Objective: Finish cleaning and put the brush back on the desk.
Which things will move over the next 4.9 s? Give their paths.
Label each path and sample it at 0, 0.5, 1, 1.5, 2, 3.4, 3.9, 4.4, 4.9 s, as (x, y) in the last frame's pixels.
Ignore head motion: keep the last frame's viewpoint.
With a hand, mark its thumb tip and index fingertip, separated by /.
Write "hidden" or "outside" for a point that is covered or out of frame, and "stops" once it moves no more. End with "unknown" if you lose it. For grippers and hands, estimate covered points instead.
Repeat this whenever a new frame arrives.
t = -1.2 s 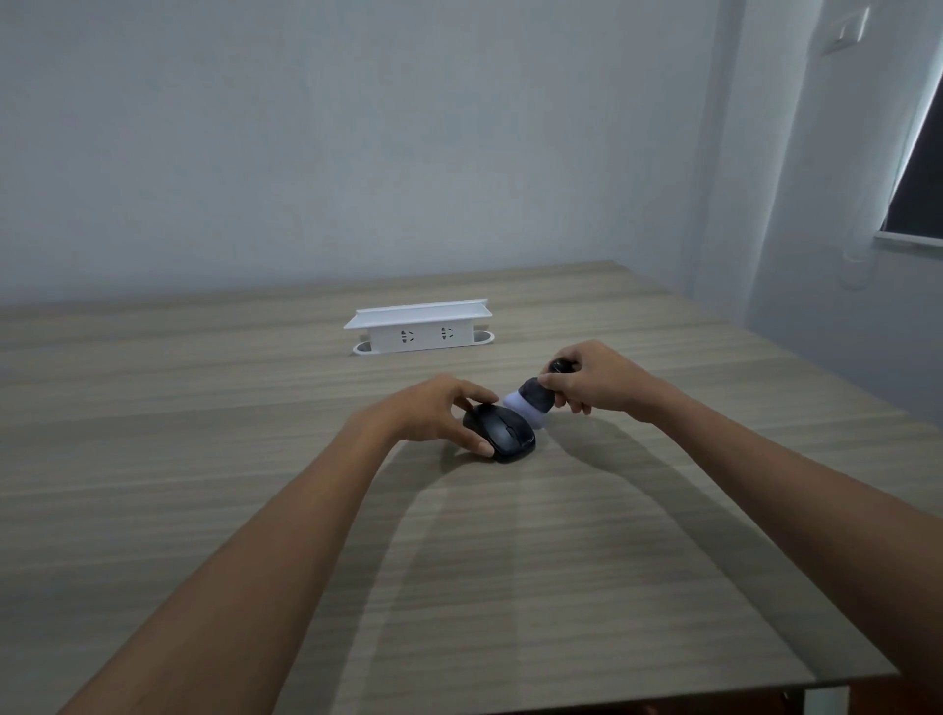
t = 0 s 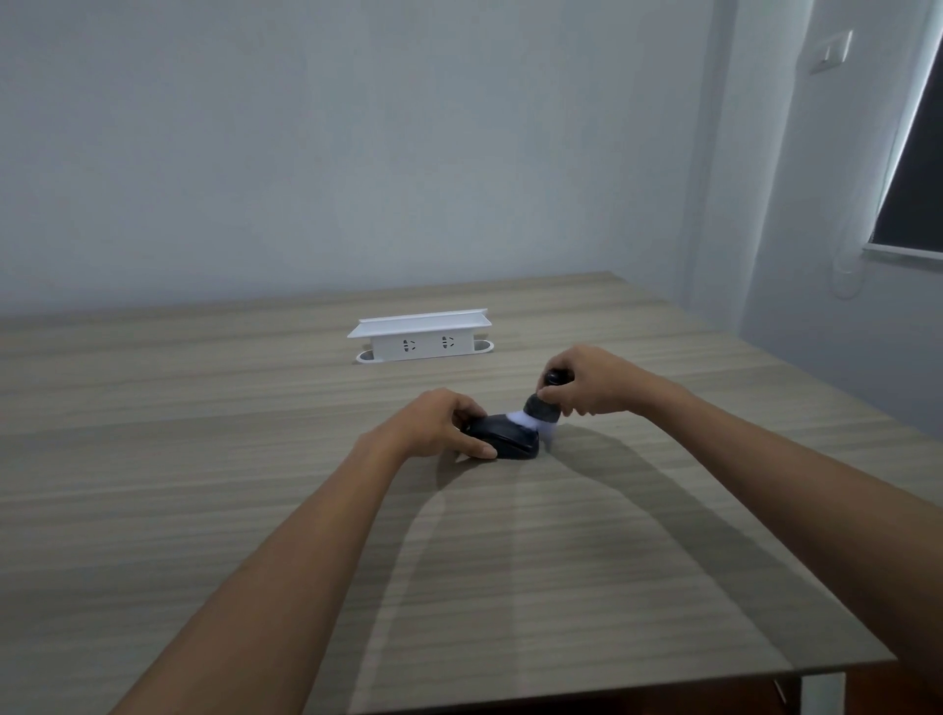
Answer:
black brush with white bristles: (545, 405) (546, 406) (549, 405) (556, 405) (525, 406) (509, 407) (492, 413) (505, 409) (541, 398)
left hand: (494, 454)/(488, 426) (489, 457)/(488, 426) (489, 456)/(490, 427) (490, 456)/(491, 428) (496, 455)/(490, 427) (498, 454)/(490, 428) (500, 454)/(486, 436) (504, 453)/(489, 432) (515, 453)/(481, 433)
right hand: (547, 390)/(549, 397) (544, 391)/(550, 400) (547, 392)/(554, 400) (556, 391)/(563, 399) (530, 394)/(532, 400) (508, 397)/(510, 400) (484, 408)/(488, 404) (500, 399)/(506, 398) (543, 389)/(549, 393)

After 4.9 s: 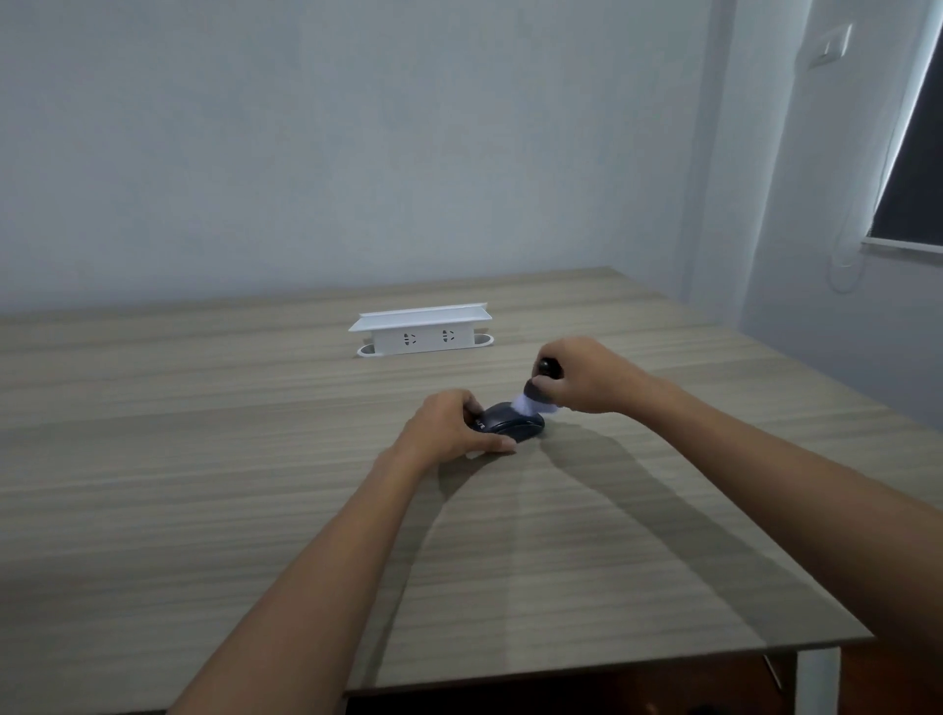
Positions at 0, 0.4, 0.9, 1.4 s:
black brush with white bristles: (541, 388) (549, 409) (526, 434) (528, 421)
left hand: (515, 442)/(481, 423) (496, 415)/(494, 408) stops
right hand: (543, 379)/(549, 384) (554, 412)/(551, 433) (543, 428)/(547, 443) (541, 412)/(547, 429)

